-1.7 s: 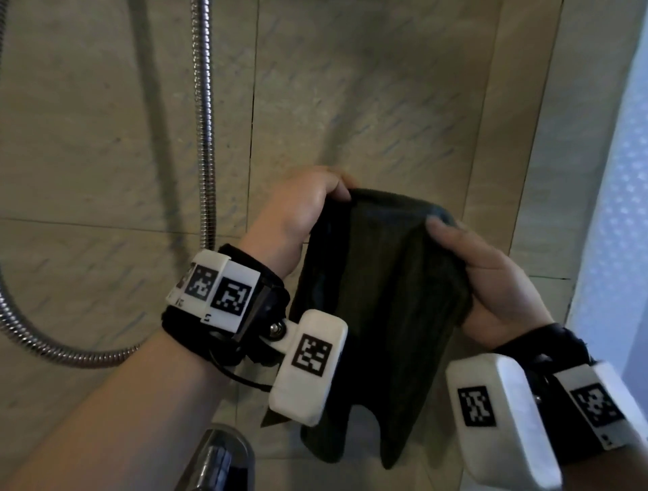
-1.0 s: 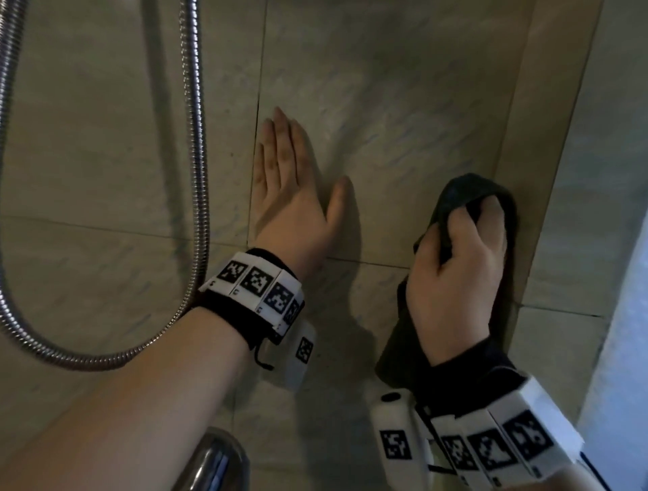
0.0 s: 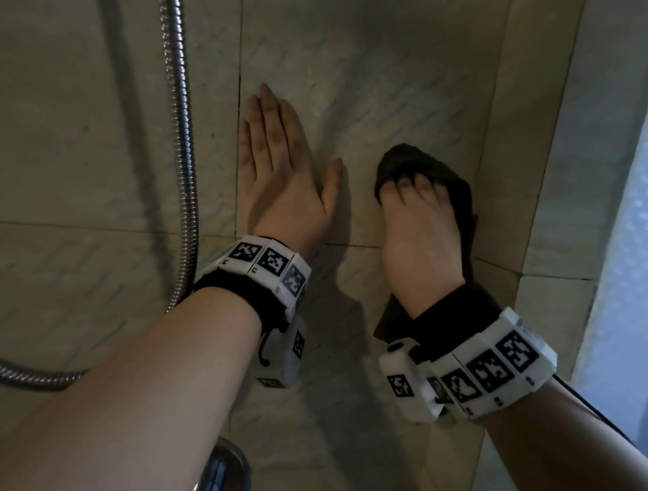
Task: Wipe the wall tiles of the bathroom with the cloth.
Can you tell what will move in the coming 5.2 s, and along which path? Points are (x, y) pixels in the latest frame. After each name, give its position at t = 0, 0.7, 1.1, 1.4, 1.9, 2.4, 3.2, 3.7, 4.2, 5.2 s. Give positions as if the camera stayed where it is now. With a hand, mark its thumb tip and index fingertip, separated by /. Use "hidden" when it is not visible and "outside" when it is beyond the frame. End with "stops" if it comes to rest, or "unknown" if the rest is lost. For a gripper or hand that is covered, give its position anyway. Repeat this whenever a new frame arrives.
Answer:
dark green cloth: (423, 170) (426, 172) (423, 184) (451, 174) (465, 149) (459, 167) (453, 182) (473, 130) (442, 153) (474, 134)
right hand: (393, 213)/(389, 196) (390, 212)/(398, 192) (376, 229)/(388, 200) (410, 206)/(424, 189) (425, 183)/(437, 149) (419, 199)/(430, 172) (428, 223)/(426, 183) (439, 184)/(452, 133) (417, 194)/(415, 154) (428, 185)/(453, 134)

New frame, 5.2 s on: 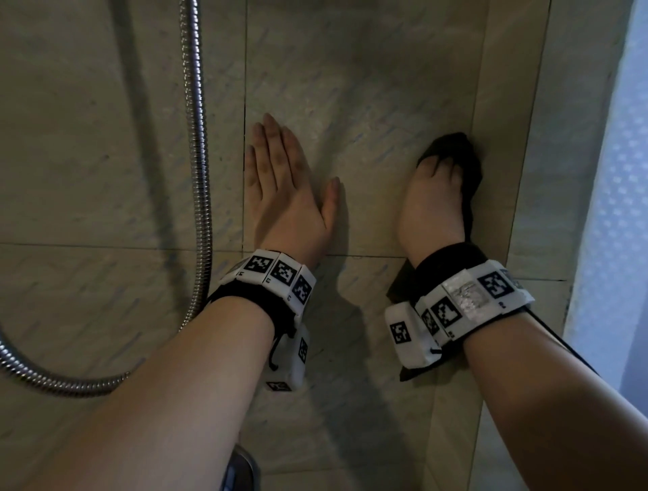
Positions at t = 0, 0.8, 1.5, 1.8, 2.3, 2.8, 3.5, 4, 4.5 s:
dark green cloth: (458, 152) (414, 174) (403, 153) (385, 183) (408, 167) (418, 154) (423, 163) (451, 171) (442, 126)
right hand: (419, 198)/(439, 152) (397, 219)/(390, 180) (384, 193)/(382, 167) (358, 230)/(364, 188) (382, 202)/(389, 170) (396, 192)/(398, 157) (395, 198)/(403, 165) (414, 200)/(428, 174) (416, 171)/(419, 129)

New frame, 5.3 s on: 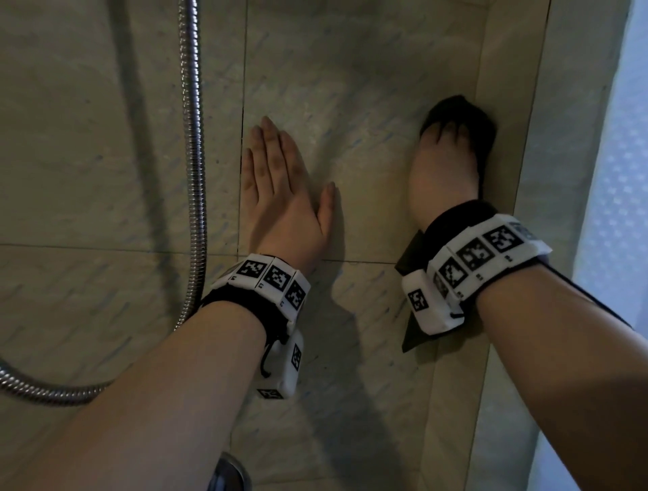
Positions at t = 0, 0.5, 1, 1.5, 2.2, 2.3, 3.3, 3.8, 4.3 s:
dark green cloth: (464, 115) (451, 164) (372, 175) (406, 146) (418, 153) (413, 161) (430, 130) (468, 88) (465, 109)
right hand: (430, 157)/(442, 116) (412, 188)/(427, 170) (354, 227)/(353, 219) (378, 184)/(387, 171) (386, 183)/(398, 161) (381, 190)/(394, 170) (404, 169)/(410, 135) (436, 132)/(451, 90) (432, 148)/(447, 112)

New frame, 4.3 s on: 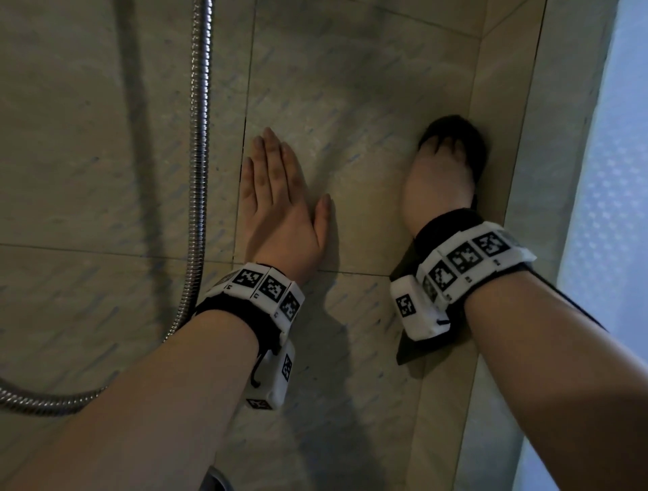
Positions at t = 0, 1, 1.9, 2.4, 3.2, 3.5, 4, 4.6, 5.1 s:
dark green cloth: (458, 132) (371, 196) (360, 182) (372, 189) (414, 150) (396, 157) (442, 160) (364, 169) (372, 146)
right hand: (426, 166)/(441, 133) (362, 239)/(346, 223) (346, 227)/(336, 220) (361, 239)/(352, 225) (391, 186)/(395, 149) (371, 191)/(376, 153) (404, 186)/(423, 160) (353, 209)/(339, 194) (356, 194)/(346, 177)

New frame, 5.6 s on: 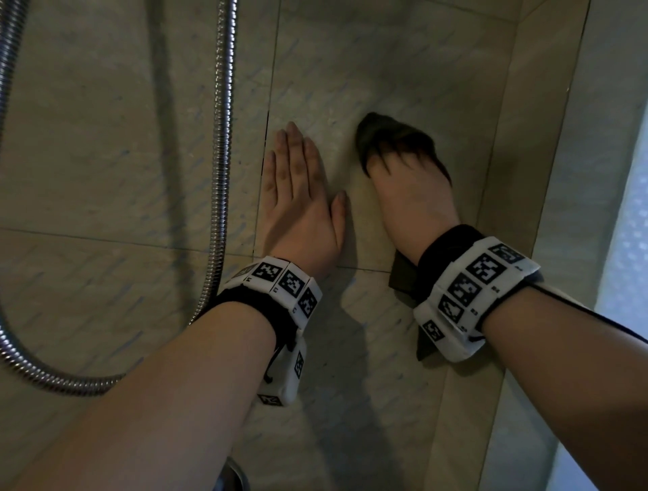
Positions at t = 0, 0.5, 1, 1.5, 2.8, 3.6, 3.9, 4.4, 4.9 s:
dark green cloth: (395, 137) (401, 146) (453, 107) (424, 102) (499, 87) (407, 132) (437, 89) (465, 83) (457, 78)
left hand: (338, 186)/(301, 135) (339, 185)/(298, 135) (339, 186)/(300, 135) (339, 185)/(299, 135) (339, 185)/(298, 135) (340, 185)/(298, 135) (340, 186)/(300, 134) (340, 183)/(301, 136) (373, 157)/(293, 72)
right hand: (382, 185)/(372, 169) (389, 197)/(382, 180) (429, 152)/(428, 112) (407, 144)/(402, 106) (453, 134)/(480, 87) (387, 169)/(384, 137) (420, 135)/(414, 93) (440, 125)/(446, 85) (437, 123)/(436, 83)

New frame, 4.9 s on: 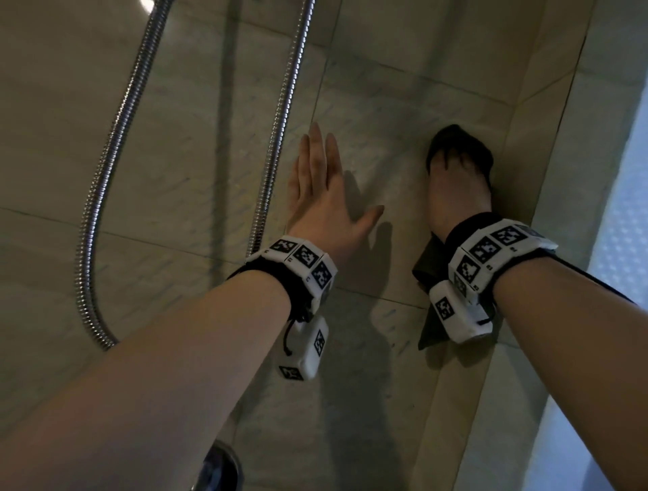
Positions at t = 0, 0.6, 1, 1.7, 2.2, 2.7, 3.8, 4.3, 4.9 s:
dark green cloth: (460, 146) (444, 149) (497, 111) (500, 117) (445, 220) (364, 283) (316, 320) (290, 218) (348, 287)
left hand: (383, 203)/(326, 133) (380, 196)/(322, 93) (379, 196)/(322, 93) (379, 196)/(322, 94) (393, 175)/(363, 96) (383, 137)/(398, 185) (312, 125)/(329, 155) (362, 218)/(354, 181) (366, 212)/(358, 177)
right hand: (440, 179)/(443, 146) (424, 182)/(426, 150) (462, 152)/(481, 117) (462, 161)/(488, 115) (454, 178)/(452, 149) (426, 191)/(423, 186) (452, 175)/(466, 149) (436, 183)/(466, 156) (438, 187)/(467, 158)

